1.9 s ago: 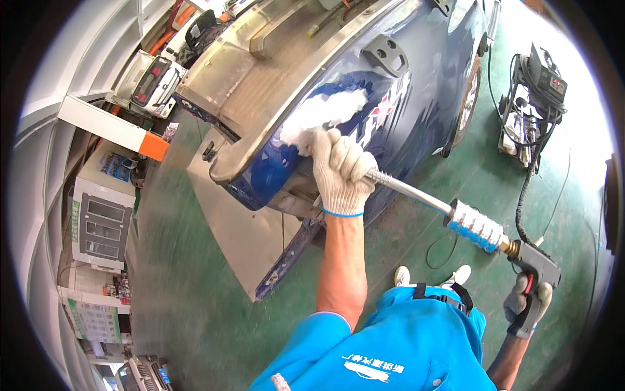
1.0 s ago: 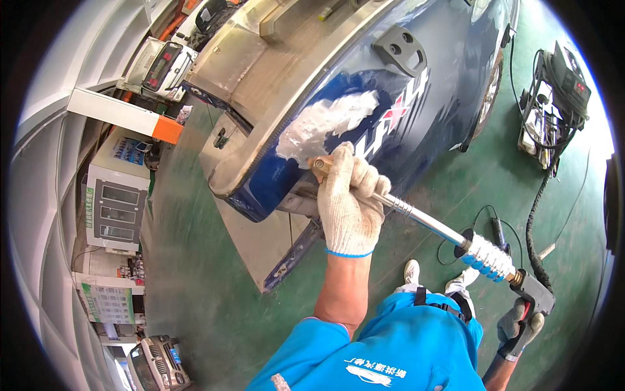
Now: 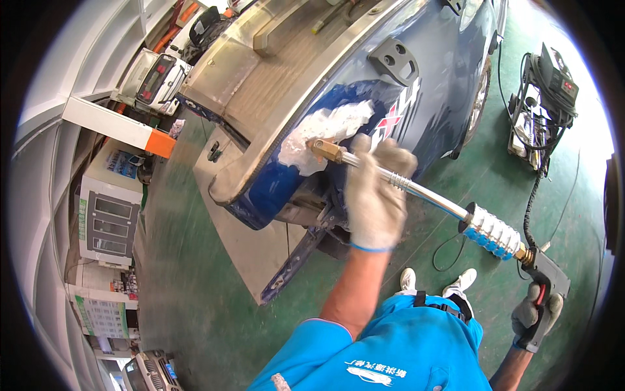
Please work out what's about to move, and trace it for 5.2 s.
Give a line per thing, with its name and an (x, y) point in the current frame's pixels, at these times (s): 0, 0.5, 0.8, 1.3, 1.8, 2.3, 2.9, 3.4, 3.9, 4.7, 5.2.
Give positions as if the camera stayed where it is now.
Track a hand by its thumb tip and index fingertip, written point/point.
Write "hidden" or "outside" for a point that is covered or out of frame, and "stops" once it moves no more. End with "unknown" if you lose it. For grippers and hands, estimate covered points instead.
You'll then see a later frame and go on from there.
slide hammer dent puller gun: (447, 205) (448, 205) (453, 195) (448, 199) (443, 206) (441, 206) (439, 203) (444, 200) (487, 222) (447, 188) (452, 192)
left hand: (370, 157)/(382, 142) (411, 164)/(429, 169) (358, 153)/(377, 146) (332, 129)/(341, 147) (331, 155)/(333, 143) (329, 153)/(329, 141) (323, 150)/(324, 138) (436, 171)/(454, 169) (483, 212)/(496, 199) (282, 202)/(298, 164) (296, 182)/(314, 140)
right hand: (556, 294)/(536, 290) (560, 287)/(538, 281) (566, 286)/(540, 280) (569, 290)/(547, 291) (562, 294)/(545, 274) (562, 295)/(542, 278) (568, 293)/(549, 273) (570, 295)/(549, 274) (577, 311)/(559, 298) (480, 314)/(465, 290) (463, 319)/(453, 310)

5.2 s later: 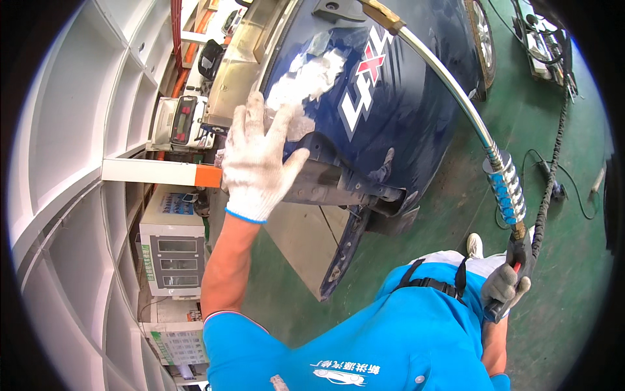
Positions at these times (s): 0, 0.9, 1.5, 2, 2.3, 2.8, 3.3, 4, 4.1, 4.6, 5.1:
slide hammer dent puller gun: (477, 121) (459, 171) (459, 164) (462, 165) (462, 166) (460, 164) (463, 167) (463, 166) (462, 165) (467, 165) (477, 182)
left hand: (296, 153)/(291, 105) (387, 102)/(406, 99) (379, 97)/(399, 92) (382, 98)/(403, 92) (379, 99)/(402, 92) (383, 101)/(404, 91) (381, 101)/(403, 91) (383, 99)/(406, 89) (383, 104)/(407, 88) (355, 94)/(382, 109) (506, 164)/(517, 146)
right hand: (529, 274)/(516, 264) (562, 323)/(564, 276) (569, 318)/(572, 265) (573, 316)/(569, 273) (573, 316)/(568, 276) (577, 314)/(571, 277) (576, 315)/(570, 278) (579, 311)/(572, 281) (579, 312)/(572, 279) (581, 314)/(581, 270) (584, 314)/(574, 297)

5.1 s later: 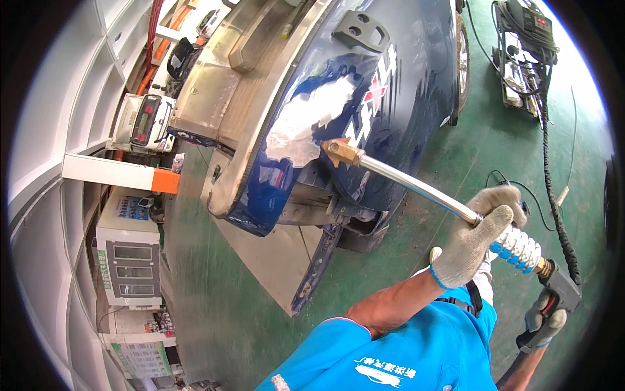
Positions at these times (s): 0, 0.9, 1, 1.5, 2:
slide hammer dent puller gun: (463, 212) (466, 195) (466, 192) (472, 193) (470, 185)
left hand: (501, 205)/(509, 189) (431, 142)/(440, 135) (430, 144)/(439, 133) (452, 148)/(470, 140) (400, 134)/(424, 119)
right hand: (557, 314)/(545, 301) (558, 302)/(546, 279) (558, 302)/(547, 275) (561, 301)/(553, 261) (567, 298)/(559, 258)

